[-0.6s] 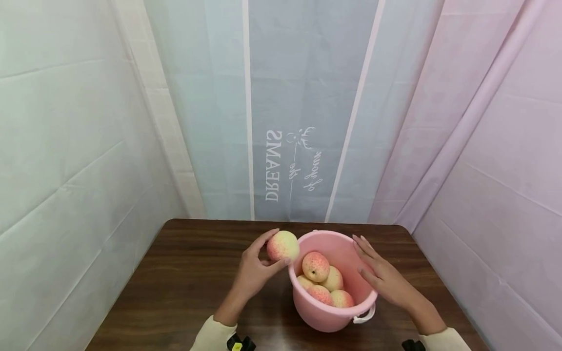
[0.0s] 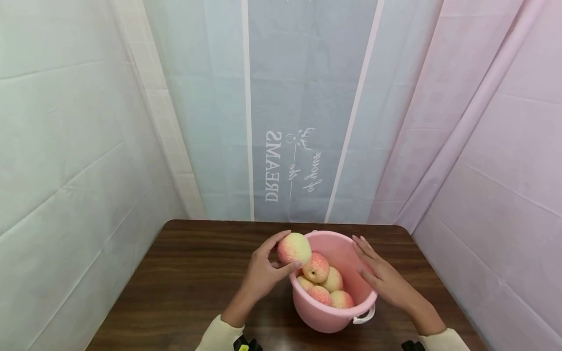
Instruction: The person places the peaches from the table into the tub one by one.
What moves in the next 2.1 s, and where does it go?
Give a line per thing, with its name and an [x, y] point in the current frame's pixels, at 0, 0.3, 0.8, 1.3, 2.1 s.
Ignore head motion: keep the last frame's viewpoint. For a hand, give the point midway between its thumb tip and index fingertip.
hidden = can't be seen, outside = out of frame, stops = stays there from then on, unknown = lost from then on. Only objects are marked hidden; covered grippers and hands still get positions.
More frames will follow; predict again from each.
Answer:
yellow and pink peach: [294, 251] [301, 253] [311, 257] [321, 260] [347, 278]
left hand: [300, 250] [307, 252] [319, 256] [331, 260] [329, 259]

